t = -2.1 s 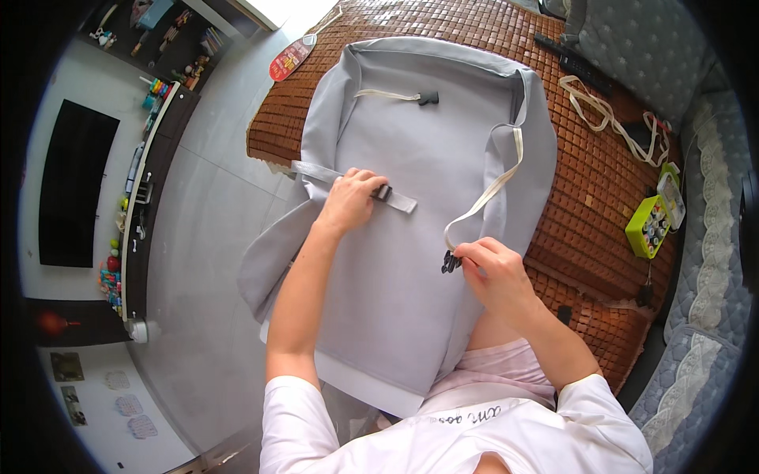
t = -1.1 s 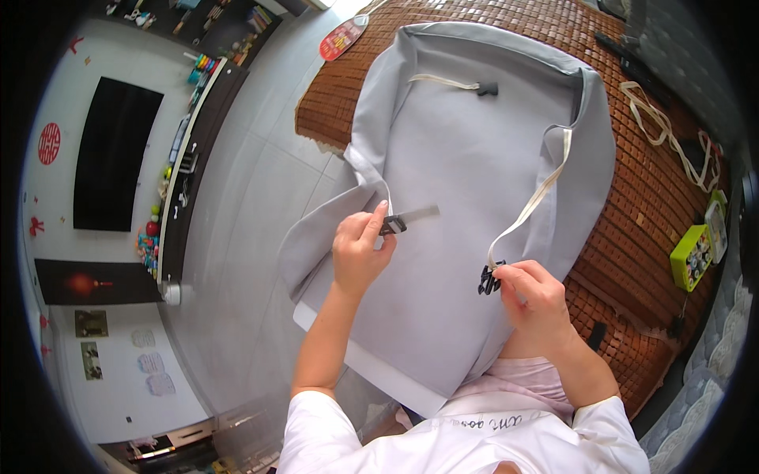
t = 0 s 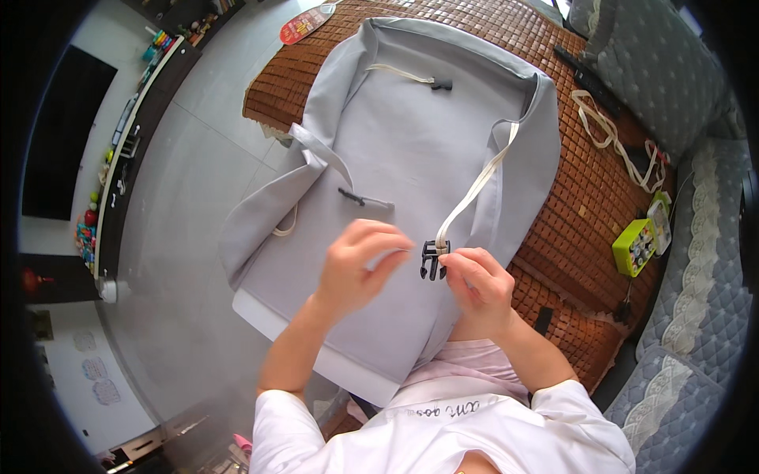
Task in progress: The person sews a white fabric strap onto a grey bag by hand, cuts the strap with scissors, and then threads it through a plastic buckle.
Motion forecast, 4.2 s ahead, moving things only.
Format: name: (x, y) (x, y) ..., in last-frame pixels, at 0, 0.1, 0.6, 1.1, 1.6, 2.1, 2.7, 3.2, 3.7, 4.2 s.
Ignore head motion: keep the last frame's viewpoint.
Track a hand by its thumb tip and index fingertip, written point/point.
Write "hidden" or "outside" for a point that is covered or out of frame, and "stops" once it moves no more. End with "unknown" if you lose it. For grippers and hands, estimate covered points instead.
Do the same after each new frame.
black plastic buckle: (435, 260) (439, 263) (432, 258) (446, 212) (514, 174) (459, 181) (442, 198) (420, 201) (421, 221) (425, 222)
white fabric strap: (480, 184) (481, 186) (483, 191) (489, 164) (488, 175) (500, 150) (480, 165) (458, 188) (458, 192) (461, 185)
left hand: (398, 245)/(399, 231) (425, 253)/(433, 241) (438, 248)/(442, 246) (420, 180)/(425, 180) (415, 141)/(411, 131) (447, 174)/(454, 176) (429, 192)/(436, 187) (407, 196)/(415, 189) (411, 217)/(421, 211) (418, 219)/(424, 223)
right hand: (451, 269)/(448, 257) (455, 269)/(452, 259) (447, 271)/(448, 249) (455, 232)/(452, 195) (506, 191)/(515, 155) (501, 194)/(512, 155) (466, 170)/(451, 179) (470, 191)/(470, 194) (480, 204)/(477, 207) (473, 208)/(470, 210)

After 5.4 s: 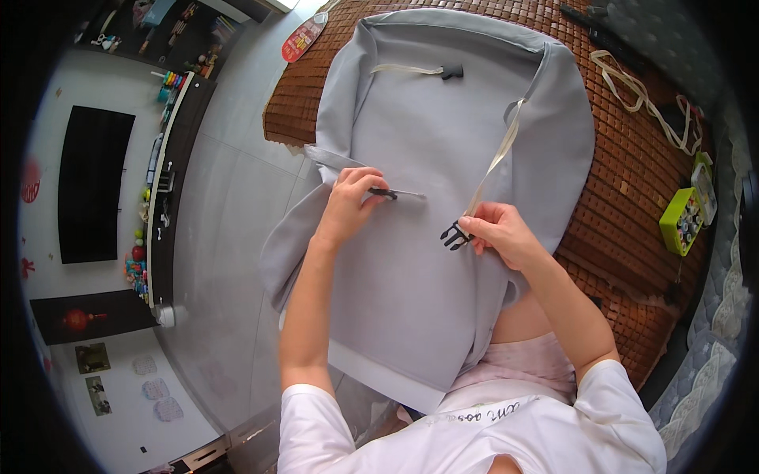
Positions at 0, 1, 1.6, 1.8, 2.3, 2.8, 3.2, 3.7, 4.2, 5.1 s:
black plastic buckle: (457, 235) (450, 221) (451, 219) (454, 216) (464, 221) (477, 225) (453, 235) (360, 250) (350, 245) (379, 216)
white fabric strap: (495, 162) (493, 158) (499, 157) (499, 158) (493, 161) (502, 166) (499, 180) (451, 176) (494, 136) (598, 17)
grey strap with black buckle: (382, 192) (394, 210) (393, 211) (392, 211) (391, 213) (391, 185) stops
left hand: (377, 198)/(383, 186) (396, 214)/(394, 205) (394, 216)/(396, 202) (394, 217)/(397, 201) (393, 219)/(398, 200) (460, 233)/(464, 218) (441, 240)/(452, 223) (350, 262)/(360, 249) (333, 245)/(344, 232) (369, 194)/(375, 179)
right hand: (461, 220)/(460, 227) (463, 219)/(458, 214) (468, 224)/(459, 212) (468, 226)/(460, 212) (473, 220)/(469, 209) (488, 201)/(487, 213) (505, 195)/(501, 199) (532, 127)/(530, 128) (537, 169)/(551, 157) (610, 20)/(596, 48)

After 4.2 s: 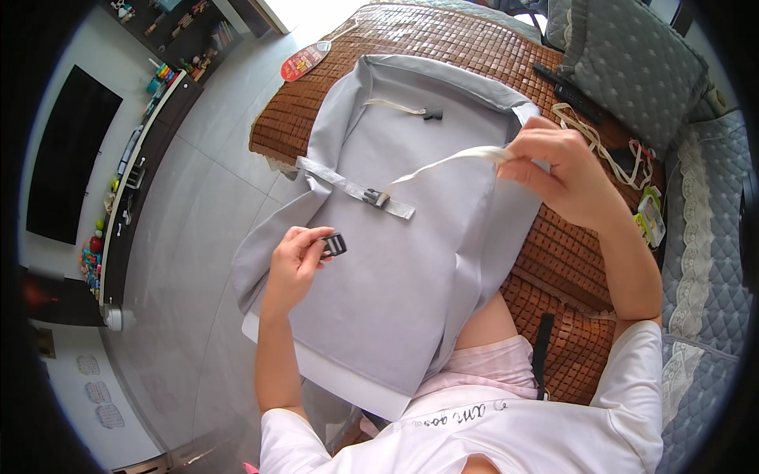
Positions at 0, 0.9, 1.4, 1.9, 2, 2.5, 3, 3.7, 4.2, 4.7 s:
grey fabric bag: (394, 235) (394, 235) (394, 235) (396, 221) (397, 219) (403, 224) stops
black plastic buckle: (333, 245) (359, 226) hidden hidden hidden (381, 232) hidden hidden hidden hidden
white fabric strap: (474, 152) (544, 76) (486, 198) (483, 208) (485, 205) (498, 182) (511, 170) (469, 191) (455, 187) (448, 184)
grey strap with black buckle: (375, 198) (375, 198) (371, 203) (416, 166) (417, 161) (430, 123) (435, 119) (410, 133) (400, 129) (400, 129)
left hand: (318, 243)/(329, 233) (354, 205)/(359, 194) (367, 213)/(368, 194) (326, 192)/(315, 164) (313, 195)/(306, 182) (376, 212)/(371, 202) (339, 163)/(338, 146) (407, 148)/(404, 122) (404, 141)/(398, 115) (394, 142)/(394, 126)
right hand: (503, 174)/(513, 169) (547, 77)/(542, 91) (414, 204)/(416, 198) (443, 166)/(448, 176) (446, 159)/(452, 168) (465, 116)/(473, 127) (464, 105)/(471, 114) (437, 125)/(439, 128) (425, 124)/(427, 124) (416, 123)/(416, 123)

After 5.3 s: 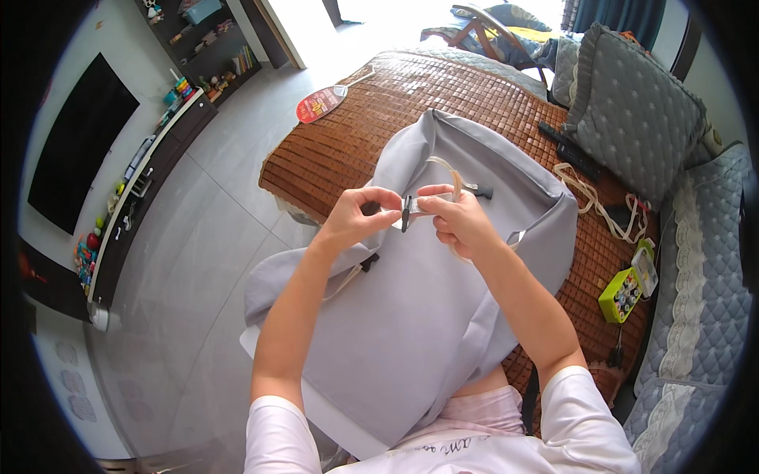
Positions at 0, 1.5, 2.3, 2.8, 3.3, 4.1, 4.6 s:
black plastic buckle: hidden hidden hidden (401, 270) (417, 276) (433, 290) (429, 300)
white fabric strap: (460, 255) (453, 284) (493, 268) (498, 279) (491, 302) (499, 283) (501, 289)
grey strap with black buckle: (407, 212) (412, 241) (419, 268) (430, 268) (428, 258) stops
left hand: (397, 214)/(398, 203) (411, 258)/(406, 257) (405, 273)/(406, 275) (398, 273)/(420, 244) (419, 284)/(419, 265) (427, 293)/(432, 284) (434, 304)/(435, 295)
right hand: (423, 197)/(424, 196) (430, 252)/(436, 251) (430, 279)/(431, 272) (442, 277)/(445, 282) (468, 280)/(460, 277) (436, 305)/(435, 305) (444, 303)/(441, 308)

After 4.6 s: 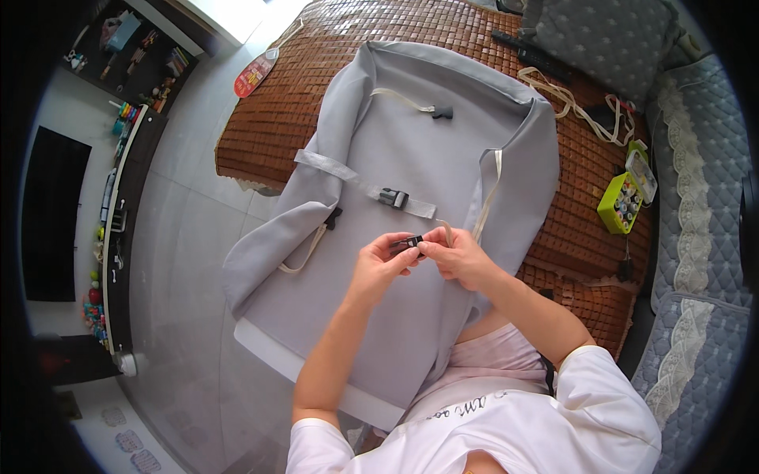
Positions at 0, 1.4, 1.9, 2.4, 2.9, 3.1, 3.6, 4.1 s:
left hand: (412, 248)/(412, 236) (404, 244)/(407, 235) (385, 236)/(399, 232) (390, 238)/(389, 220) (391, 238)/(389, 221) (390, 237)/(392, 223) (399, 239)/(401, 226) (399, 241)/(395, 225)
right hand: (422, 244)/(421, 250) (422, 242)/(423, 238) (424, 241)/(423, 239) (429, 239)/(422, 228) (432, 236)/(424, 233) (424, 236)/(418, 237) (421, 240)/(415, 242) (418, 245)/(409, 232)

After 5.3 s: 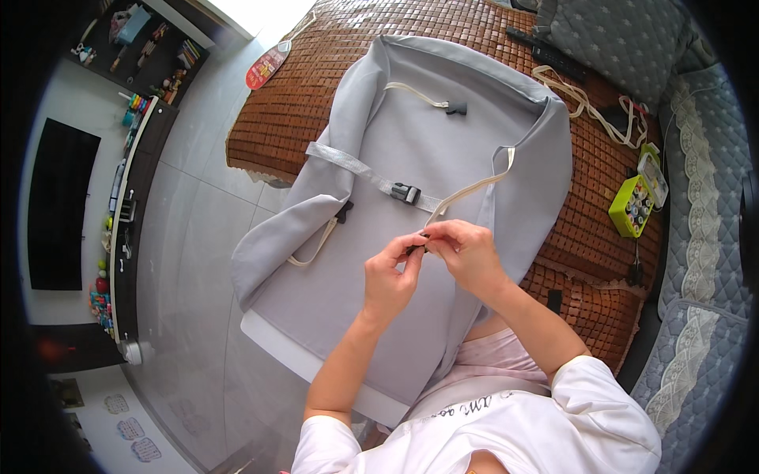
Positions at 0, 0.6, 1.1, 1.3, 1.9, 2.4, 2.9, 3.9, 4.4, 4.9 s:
black plastic buckle: (415, 245) (400, 241) (381, 231) (375, 237) (374, 246) (387, 251) (392, 260) (490, 234) (501, 229) (494, 174)
white fabric strap: (463, 192) (448, 212) (457, 195) (451, 192) (452, 194) (453, 206) (462, 200) (458, 237) (461, 231) (493, 191)
grey strap with black buckle: (406, 193) (406, 193) (386, 210) (380, 217) (393, 204) (396, 198) stops
left hand: (421, 250)/(421, 238) (402, 242)/(398, 234) (384, 235)/(374, 198) (377, 243)/(366, 207) (378, 249)/(366, 216) (382, 254)/(376, 230) (396, 262)/(394, 239) (413, 243)/(420, 246) (416, 224)/(426, 232) (482, 191)/(478, 185)
right hand: (430, 240)/(432, 230) (434, 186)/(433, 171) (408, 225)/(405, 219) (406, 233)/(402, 226) (423, 234)/(417, 212) (402, 264)/(399, 250) (408, 259)/(399, 247) (464, 243)/(486, 223) (511, 236)/(495, 224) (483, 167)/(470, 169)

